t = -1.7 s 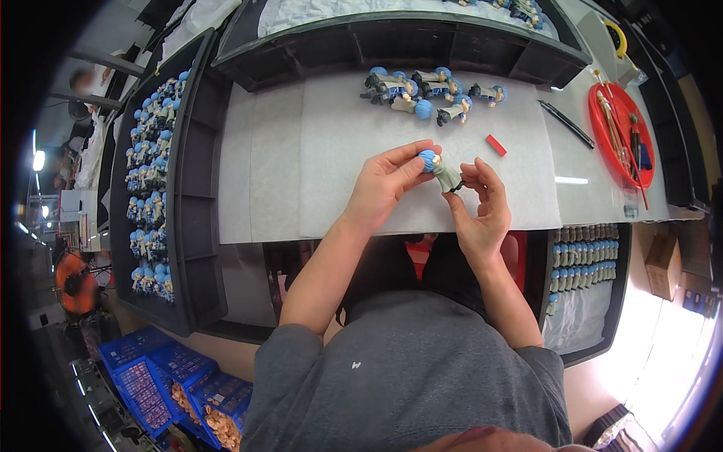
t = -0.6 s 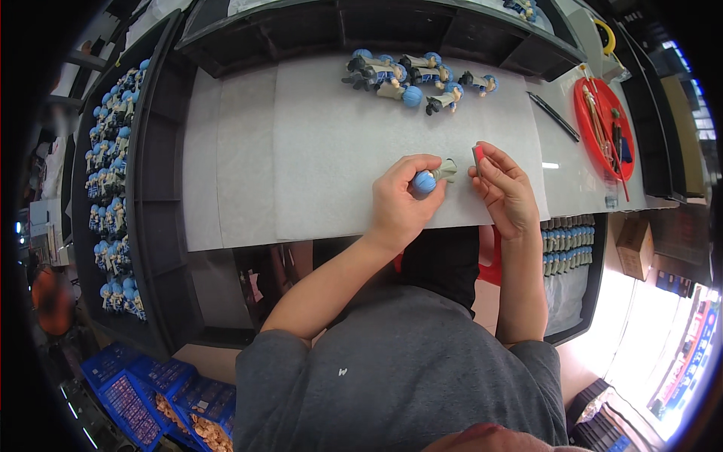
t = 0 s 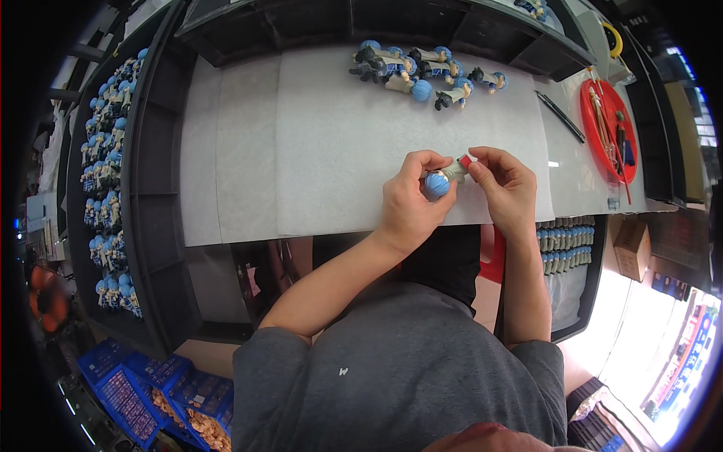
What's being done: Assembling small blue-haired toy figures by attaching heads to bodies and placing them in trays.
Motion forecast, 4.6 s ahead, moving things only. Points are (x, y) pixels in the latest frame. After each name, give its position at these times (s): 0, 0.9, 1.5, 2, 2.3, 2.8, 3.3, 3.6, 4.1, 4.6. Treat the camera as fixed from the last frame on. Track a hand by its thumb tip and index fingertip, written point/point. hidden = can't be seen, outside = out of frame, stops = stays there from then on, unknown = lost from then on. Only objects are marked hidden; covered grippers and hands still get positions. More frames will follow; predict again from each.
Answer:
blue-haired toy figure: (443, 180) (447, 180) (446, 179) (445, 178) (444, 177) (441, 174) (497, 198) (556, 288) (534, 283) (570, 266)
small red block: (465, 163) (467, 153) (460, 155) (464, 154) (478, 145) (466, 145) stops
left hand: (453, 184)/(438, 159) (455, 184)/(431, 174) (458, 185)/(430, 177) (457, 182)/(427, 176) (454, 183)/(424, 174) (447, 186)/(421, 162) (430, 188)/(427, 156) (425, 180)/(431, 156) (425, 181)/(431, 158) (436, 245)/(440, 256)
right hand: (471, 164)/(470, 153) (470, 157)/(487, 153) (472, 158)/(488, 153) (468, 159)/(485, 155) (478, 149)/(495, 144) (483, 156)/(479, 141) (515, 217)/(514, 202) (556, 292)/(557, 290) (534, 289)/(535, 288) (580, 264)/(566, 262)

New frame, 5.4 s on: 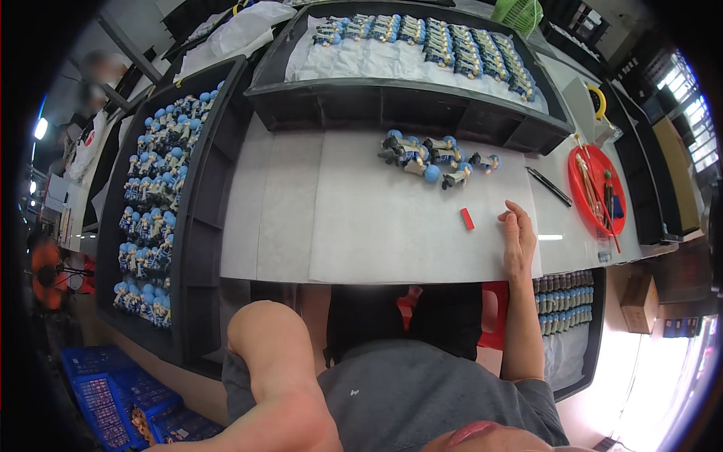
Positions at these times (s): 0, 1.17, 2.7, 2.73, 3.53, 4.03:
bunch of blue-haired toy figures: (328, 33) (328, 33) (328, 33) (328, 33) (336, 46) hidden
right hand: (511, 219)/(508, 209) (516, 226)/(515, 214) (496, 265)/(504, 248) (496, 265)/(505, 248) (512, 268)/(518, 252) (509, 263)/(515, 244)

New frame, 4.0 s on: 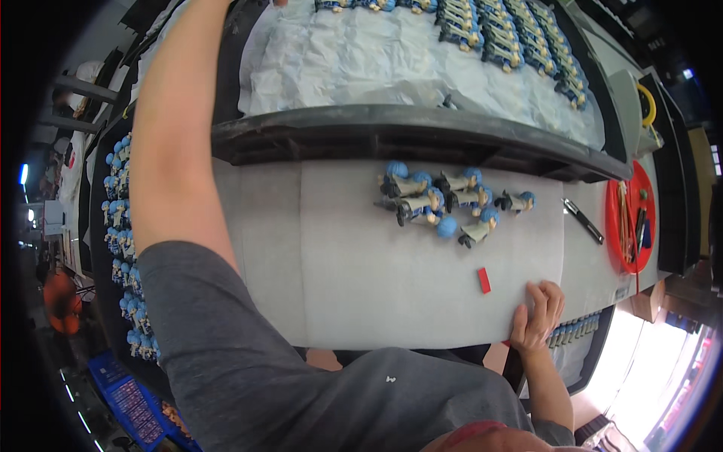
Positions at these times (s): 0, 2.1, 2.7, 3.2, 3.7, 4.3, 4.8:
bunch of blue-haired toy figures: outside outside outside outside outside (347, 230) (371, 244)
left hand: (281, 5)/outside (320, 20)/outside (319, 15)/outside (320, 14)/outside outside (341, 267)/(352, 195) (369, 300)/(364, 274)
right hand: (522, 308)/(533, 286) (518, 312)/(528, 291) (518, 315)/(530, 294) (519, 313)/(531, 292) (519, 308)/(530, 287) (520, 297)/(531, 279) (460, 301)/(462, 292)

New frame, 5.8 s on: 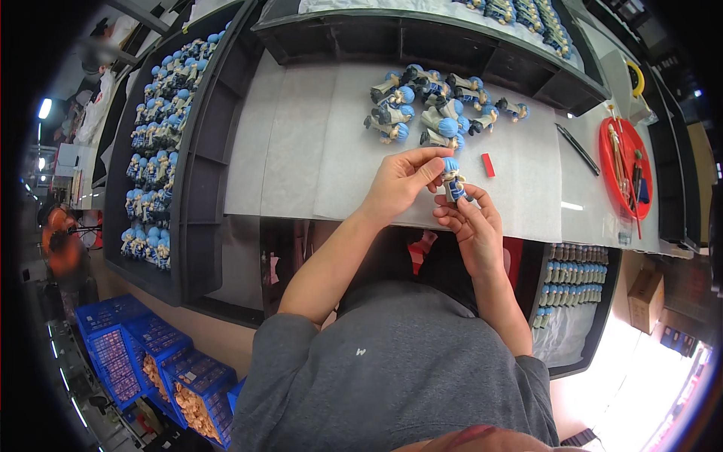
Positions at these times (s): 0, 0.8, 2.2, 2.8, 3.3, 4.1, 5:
black utility knife: (577, 149) (577, 149) (577, 149) (577, 149) (554, 152) (512, 213) (510, 214)
blue-haired toy figure: (453, 181) (455, 178) (455, 182) (460, 189) (464, 190) stops
left hand: (440, 160)/(452, 154) (443, 158)/(457, 152) (446, 165)/(454, 154) (451, 192)/(460, 180) (459, 204)/(461, 180) stops
right hand: (467, 195)/(460, 187) (473, 196)/(475, 183) (485, 191)/(461, 187) (563, 144)/(569, 132) (559, 164)/(560, 147) (489, 202)/(499, 194) (487, 200)/(497, 196)

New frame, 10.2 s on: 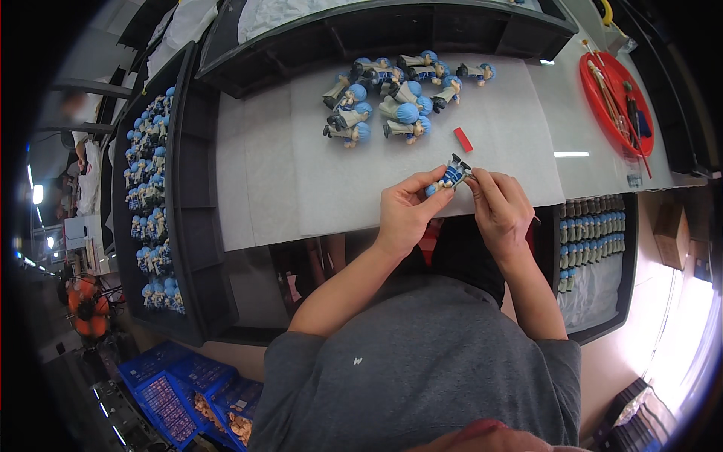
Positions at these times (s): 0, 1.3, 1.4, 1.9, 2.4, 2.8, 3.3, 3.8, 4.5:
black utility knife: (498, 192) (524, 146) stops
blue-haired toy figure: hidden (456, 173) (463, 171) (469, 177) (597, 209) (576, 282) (581, 280) hidden hidden
blue-haired toy figure: (400, 111) (400, 111) (400, 111) (400, 111) (400, 111) (400, 111) (400, 111) (401, 119) (429, 161)
right hand: (472, 181)/(479, 170) (468, 185)/(460, 177) (465, 192)/(479, 158) (469, 200)/(490, 162) (593, 225)/(601, 217) (575, 286)/(580, 284) (582, 278)/(586, 281) (514, 180)/(516, 170) (453, 170)/(436, 157)

